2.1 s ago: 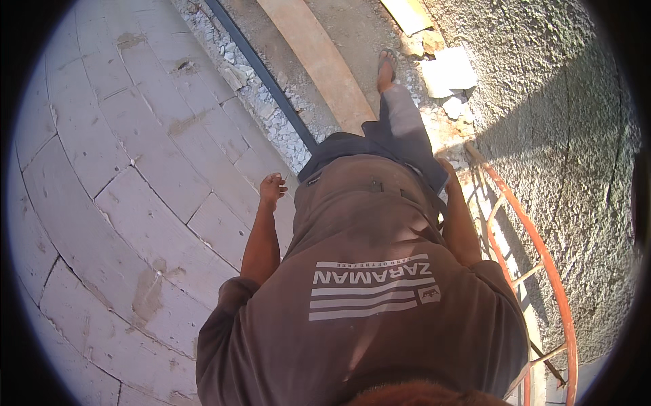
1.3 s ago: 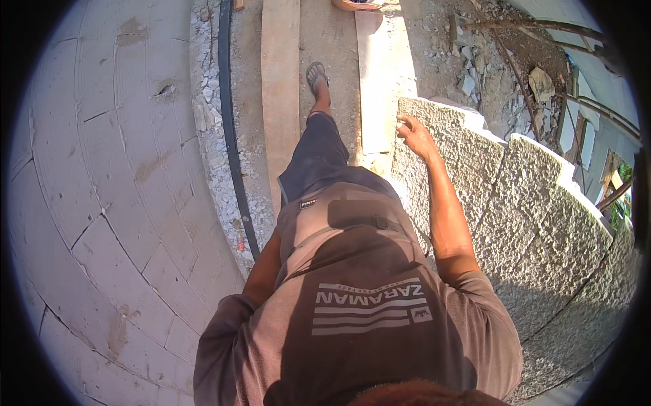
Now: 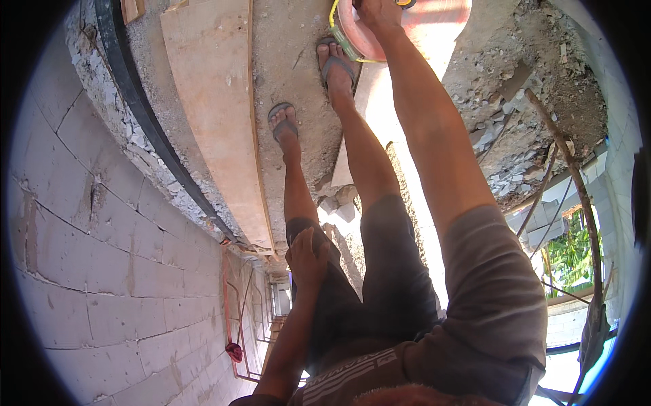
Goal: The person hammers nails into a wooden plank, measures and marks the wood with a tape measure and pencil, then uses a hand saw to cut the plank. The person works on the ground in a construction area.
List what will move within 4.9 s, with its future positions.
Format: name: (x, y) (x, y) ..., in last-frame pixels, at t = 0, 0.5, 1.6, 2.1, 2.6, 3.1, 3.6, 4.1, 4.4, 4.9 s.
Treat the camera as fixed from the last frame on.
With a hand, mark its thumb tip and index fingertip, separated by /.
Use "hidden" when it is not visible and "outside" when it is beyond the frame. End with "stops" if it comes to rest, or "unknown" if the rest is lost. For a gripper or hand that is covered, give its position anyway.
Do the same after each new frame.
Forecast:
yellow and black tape measure: (406, 3) (406, 3) (406, 3) (422, 12) (438, 21) (363, 263) (314, 302) (274, 308) (258, 308) (232, 298)
blue pencil: hidden hidden hidden hidden hidden hidden (275, 366) (224, 370) hidden hidden
left hand: (327, 245)/(310, 228) (323, 243)/(309, 229) (335, 230)/(323, 219) (343, 237)/(333, 230) (342, 220)/(327, 211) (348, 315)/(355, 258) (298, 374)/(273, 322) (266, 335)/(255, 319) (248, 333)/(247, 325) (237, 317)/(229, 311)
right hand: outside outside (441, 17)/(445, 23) outside (422, 42)/(444, 14) (365, 314)/(342, 285) (285, 349)/(286, 337) (230, 359)/(223, 361) (218, 368)/(220, 355) (207, 341)/(210, 329)

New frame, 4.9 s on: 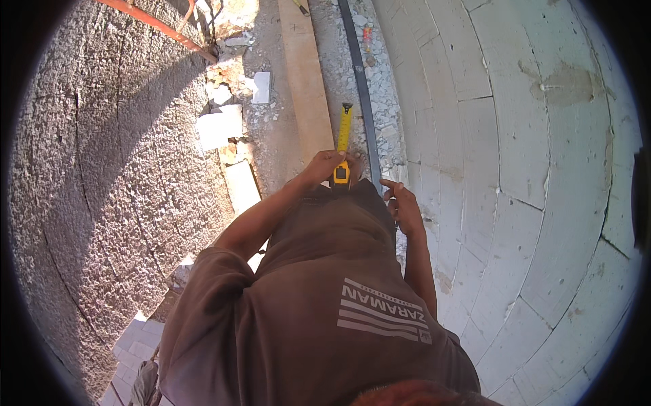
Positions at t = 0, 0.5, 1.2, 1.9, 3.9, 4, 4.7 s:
yellow and black tape measure: (342, 174) (350, 129) (341, 31) (293, 2) (305, 65) (304, 65) outside
left hand: (343, 154)/(351, 162) (338, 112)/(349, 109) (256, 95)/(259, 88) (299, 103)/(293, 99) (363, 146)/(364, 148) (370, 150)/(370, 150) (303, 126)/(304, 132)
right hand: (396, 185)/(382, 185) (362, 136)/(357, 108) (348, 34)/(327, 33) (299, 1)/(294, 9) (309, 64)/(308, 60) (309, 64)/(304, 64) outside

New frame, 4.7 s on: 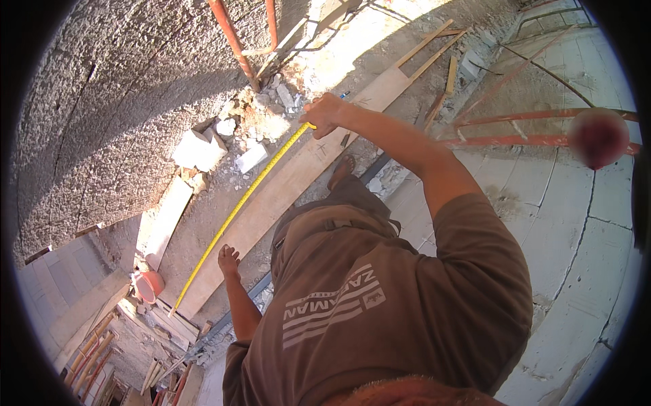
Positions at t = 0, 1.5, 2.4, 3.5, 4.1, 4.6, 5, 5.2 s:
yellow and black tape measure: (311, 125) (393, 5) (439, 4) (449, 8) (428, 27) (411, 41) stops
blue pencil: (343, 95) outside hidden hidden hidden hidden (383, 53) (391, 60)
left hand: (227, 246)/(228, 245) (367, 53)/(368, 60) (454, 73)/(447, 78) (442, 11)/(439, 9) (422, 36)/(421, 31) (407, 50)/(406, 48) stops
right hand: (319, 135)/(303, 122) (403, 8)/(398, 9) (445, 6)/(433, 5) (454, 7)/(446, 8) (433, 13)/(425, 15) (406, 40)/(397, 42) (384, 61)/(381, 67) (395, 67)/(389, 73)

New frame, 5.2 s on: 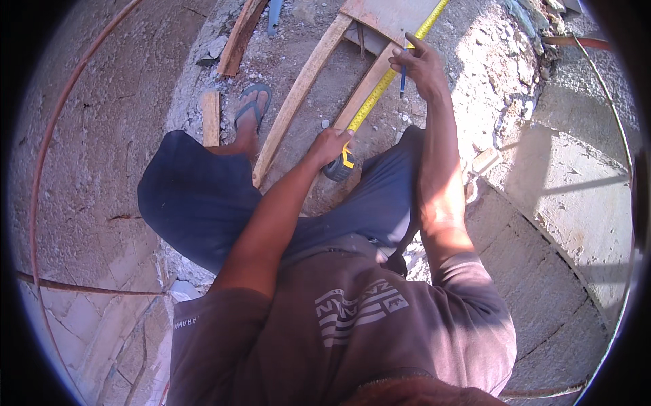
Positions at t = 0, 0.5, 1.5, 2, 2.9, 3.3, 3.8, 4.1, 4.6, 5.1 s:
yellow and black tape measure: (340, 165) (341, 164) (346, 159) (342, 160) (339, 160) (337, 161) (335, 161) (348, 162) (367, 146) (359, 146)
blue pencil: (403, 78) (397, 67) (359, 93) (359, 94) (358, 92) (356, 92) (357, 90) (444, 58) hidden hidden
left hand: (352, 131)/(348, 146) (347, 133)/(337, 140) (351, 133)/(339, 137) (348, 132)/(339, 138) (347, 133)/(339, 140) (346, 133)/(339, 140) (346, 132)/(343, 144) (363, 130)/(364, 142) (381, 122)/(386, 125) (373, 124)/(378, 126)
right hand: (399, 50)/(404, 38) (378, 66)/(367, 61) (355, 110)/(355, 105) (354, 110)/(354, 107) (351, 108)/(349, 105) (351, 109)/(350, 105) (353, 99)/(351, 97) (431, 43)/(432, 43) (425, 53)/(417, 52) (416, 53)/(413, 54)

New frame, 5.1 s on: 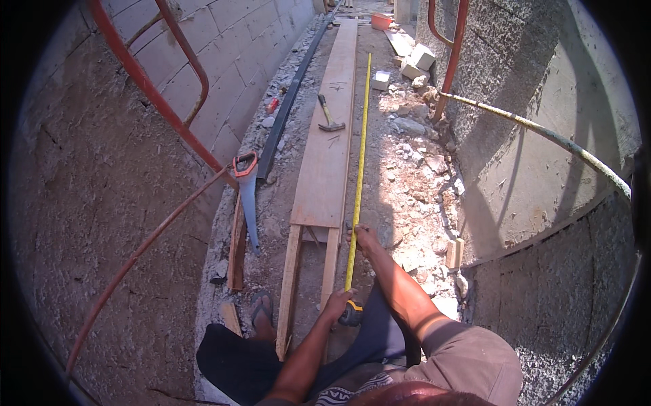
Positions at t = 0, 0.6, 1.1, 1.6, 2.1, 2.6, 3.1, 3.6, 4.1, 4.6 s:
yellow and black tape measure: (351, 314) (346, 315) (344, 341) (339, 368) (341, 363) (342, 359) (342, 359) (329, 352) (315, 313) (257, 275)
blue pencil: hidden hidden hidden hidden hidden hidden hidden hidden (336, 265) (365, 244)
left hand: (350, 293)/(356, 293) (346, 293)/(355, 295) (337, 319)/(345, 322) (329, 344)/(333, 355) (329, 341)/(331, 351) (330, 337)/(328, 345) (331, 339)/(328, 347) (333, 329)/(329, 336) (308, 284)/(316, 290) (247, 232)/(261, 239)
right hand: (354, 226)/(353, 227) (356, 223)/(354, 225) (342, 246)/(343, 249) (336, 269)/(342, 273) (337, 259)/(342, 264) (341, 252)/(344, 258) (340, 253)/(344, 256) (344, 242)/(346, 245) (324, 271)/(323, 274) (361, 247)/(363, 243)

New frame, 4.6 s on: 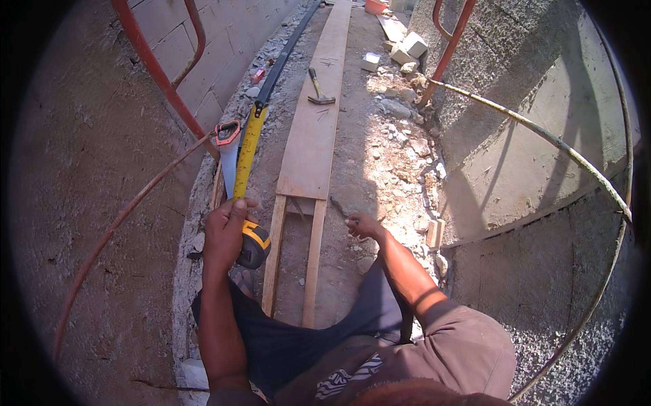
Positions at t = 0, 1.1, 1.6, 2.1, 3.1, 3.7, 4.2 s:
yellow and black tape measure: (251, 245) (197, 335) (309, 139) (442, 110) (404, 36) (360, 11) (370, 45)
blue pencil: (348, 218) (264, 297) (332, 119) hidden hidden hidden hidden
left hand: (243, 197)/(255, 205) (195, 277)/(227, 290) (282, 107)/(299, 132) (257, 57)/(257, 75) (271, 15)/(270, 25) outside outside/(303, 5)
right hand: (344, 221)/(345, 218) (239, 285)/(263, 278) (287, 89)/(296, 128) (426, 92)/(428, 115) (405, 26)/(406, 44) (372, 9)/(364, 13) (378, 44)/(372, 47)

